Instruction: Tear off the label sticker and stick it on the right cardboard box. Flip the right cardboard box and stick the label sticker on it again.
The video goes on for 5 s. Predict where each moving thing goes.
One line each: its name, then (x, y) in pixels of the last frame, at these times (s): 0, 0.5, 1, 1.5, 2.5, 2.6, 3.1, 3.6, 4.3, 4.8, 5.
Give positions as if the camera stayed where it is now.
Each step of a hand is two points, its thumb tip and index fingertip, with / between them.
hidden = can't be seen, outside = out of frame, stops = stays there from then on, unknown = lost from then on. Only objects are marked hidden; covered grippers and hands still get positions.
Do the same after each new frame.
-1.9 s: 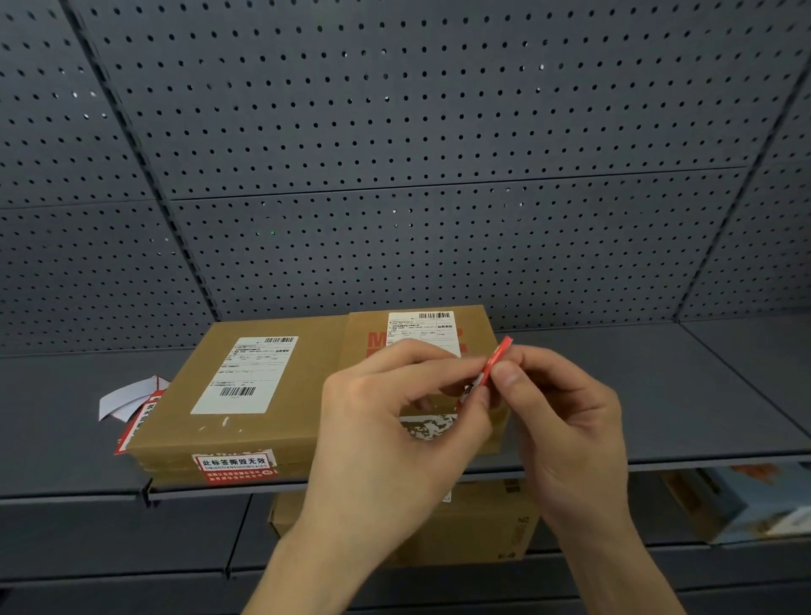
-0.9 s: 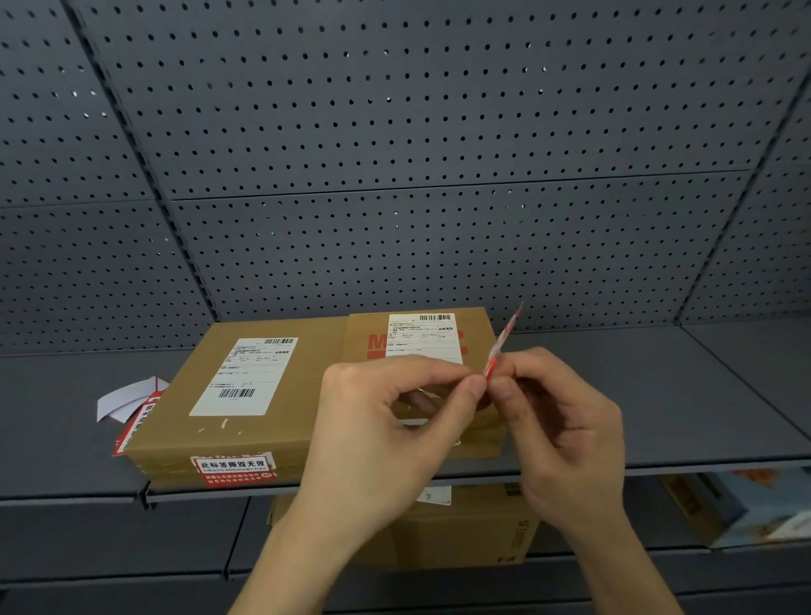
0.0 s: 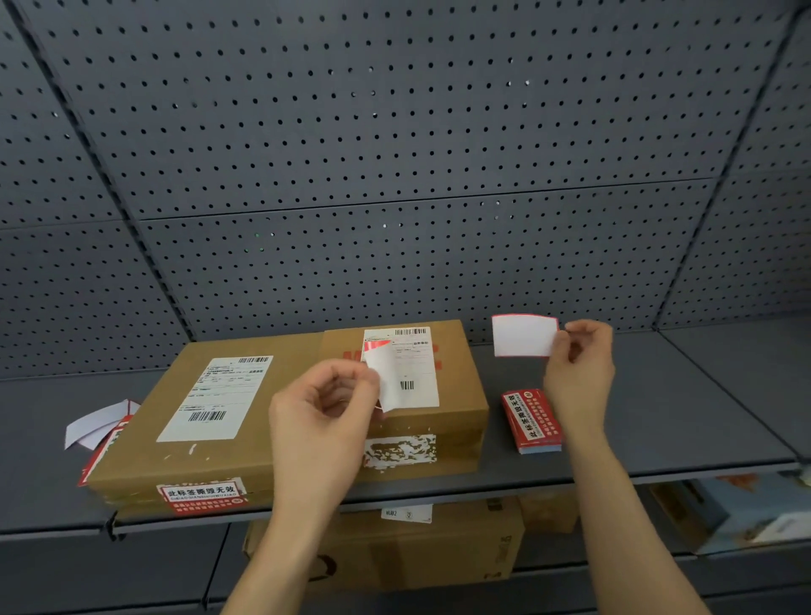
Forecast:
small cardboard box with red MAKEUP print: (405, 394) (405, 394) (405, 394) (405, 394) (405, 394) (405, 394) (405, 394) (405, 394) (403, 388) (407, 373) (405, 388)
red and white label sticker: (379, 373) (411, 361) (419, 410) (396, 471) (397, 450) (397, 450) (396, 447) (401, 441) (404, 417) hidden hidden
white sticker backing paper: (525, 336) (498, 366) stops
left hand: (369, 375)/(379, 384) (382, 373)/(392, 376) (374, 431)/(382, 410) (376, 477)/(350, 445) (384, 449)/(346, 437) (383, 449)/(347, 438) (379, 444)/(350, 432) (375, 449)/(356, 391) (380, 452)/(290, 377) (343, 340)/(337, 331) (350, 340)/(325, 334)
right hand: (565, 332)/(568, 328) (534, 333)/(529, 340) (448, 391)/(446, 406) (426, 485)/(431, 464) (423, 449)/(428, 447) (420, 448)/(426, 446) (417, 441)/(425, 443) (424, 433)/(436, 461) (483, 444)/(493, 406) (480, 341)/(474, 328) (458, 342)/(467, 335)

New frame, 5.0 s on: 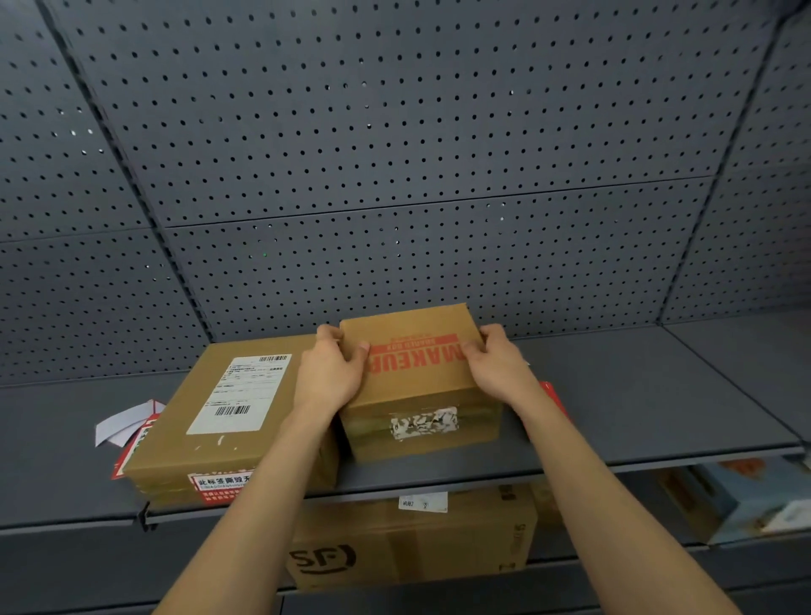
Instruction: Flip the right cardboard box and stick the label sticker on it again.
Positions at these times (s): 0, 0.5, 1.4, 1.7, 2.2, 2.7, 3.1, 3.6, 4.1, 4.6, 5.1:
red and white label sticker: hidden (542, 408) (550, 337) (477, 346) (453, 349) (472, 340) (485, 363) (480, 366) (434, 336) (392, 346) (418, 351)
white sticker backing paper: hidden hidden hidden hidden hidden hidden (489, 361) (499, 354) (536, 316) (502, 365) (502, 365)
left hand: (366, 337)/(341, 332) (357, 344)/(341, 335) (506, 341)/(490, 315) (466, 333)/(471, 313) (451, 339)/(440, 306) (482, 378)/(478, 362) (472, 383)/(475, 370) (461, 384)/(466, 397) (389, 342)/(403, 349) (380, 357)/(389, 367) (434, 382)/(428, 364)
right hand: (468, 337)/(477, 331) (533, 356)/(548, 349) (521, 368)/(521, 352) (540, 353)/(522, 357) (498, 369)/(485, 372) (491, 373)/(478, 370) (484, 383)/(471, 372) (467, 391)/(460, 395) (568, 324)/(567, 329) (543, 325)/(543, 339) (439, 375)/(437, 371)

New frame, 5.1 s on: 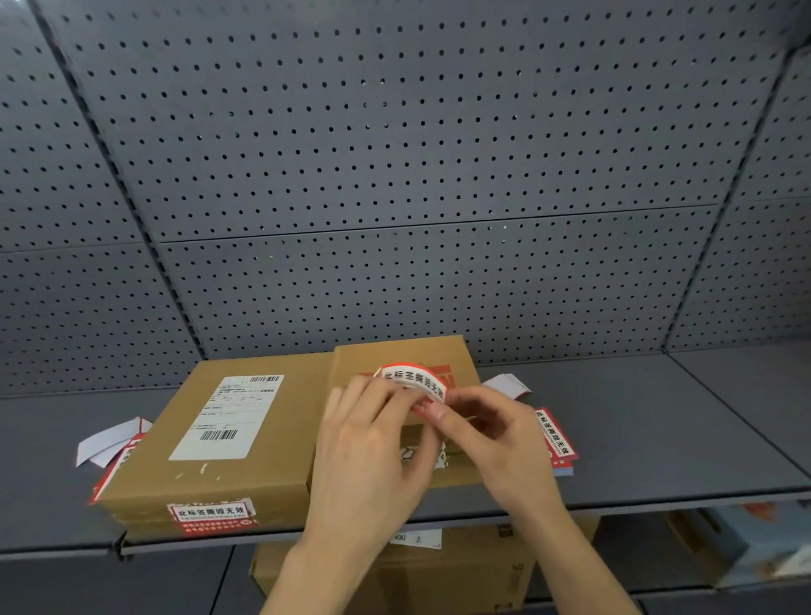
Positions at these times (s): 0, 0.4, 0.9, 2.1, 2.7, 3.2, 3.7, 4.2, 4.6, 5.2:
red and white label sticker: (413, 383) (444, 407) (489, 422) (538, 457) (544, 453) (545, 456) (548, 459) (500, 464) (418, 506) (429, 480)
left hand: (429, 417)/(423, 396) (407, 407)/(377, 372) (394, 380)/(404, 378) (492, 385)/(498, 371) (484, 392)/(496, 371) (499, 399)/(507, 378) (500, 400)/(500, 380) (512, 327)/(504, 348) (389, 512)/(379, 529) (401, 481)/(400, 487)
right hand: (434, 410)/(432, 405) (462, 407)/(463, 418) (502, 414)/(504, 421) (550, 445)/(552, 445) (556, 441)/(557, 442) (556, 443)/(560, 444) (560, 446)/(562, 442) (516, 458)/(525, 471) (434, 500)/(441, 499) (448, 478)/(461, 475)

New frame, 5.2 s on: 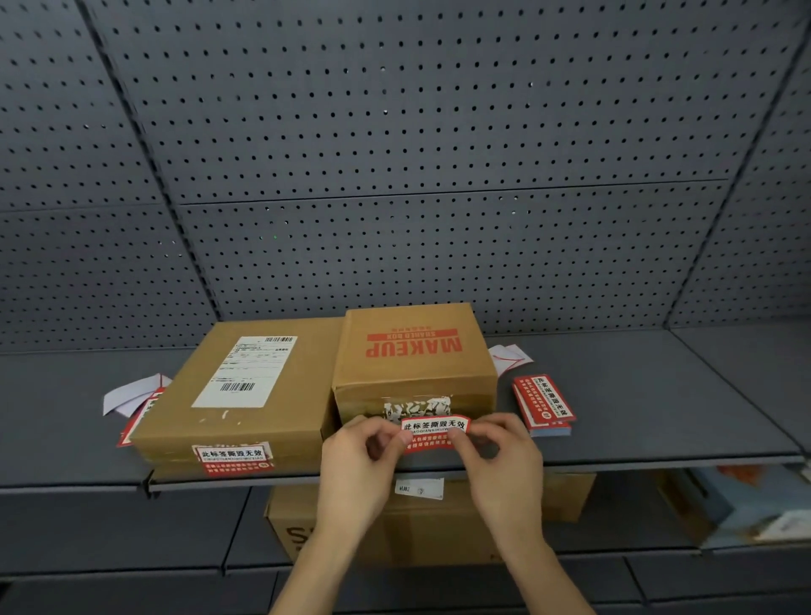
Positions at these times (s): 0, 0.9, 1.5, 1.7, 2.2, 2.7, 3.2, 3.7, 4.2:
small cardboard box with red MAKEUP print: (414, 373) (414, 373) (414, 373) (414, 373) (414, 373) (411, 364) (420, 365) (424, 373) (416, 391)
red and white label sticker: (433, 432) (418, 418) (414, 414) (413, 414) (412, 412) (411, 410) (423, 369) hidden hidden
left hand: (408, 432)/(406, 437) (401, 406)/(393, 426) (394, 403)/(386, 415) (393, 405)/(386, 412) (381, 390)/(362, 426) (383, 423)/(357, 423) (393, 399)/(337, 347) (370, 331)/(368, 338) (363, 340)/(348, 360)
right hand: (451, 432)/(463, 431) (430, 413)/(445, 423) (437, 412)/(474, 365) (428, 410)/(467, 362) (436, 412)/(467, 365) (438, 436)/(493, 376) (481, 398)/(510, 371) (491, 337)/(488, 331) (464, 345)/(483, 330)

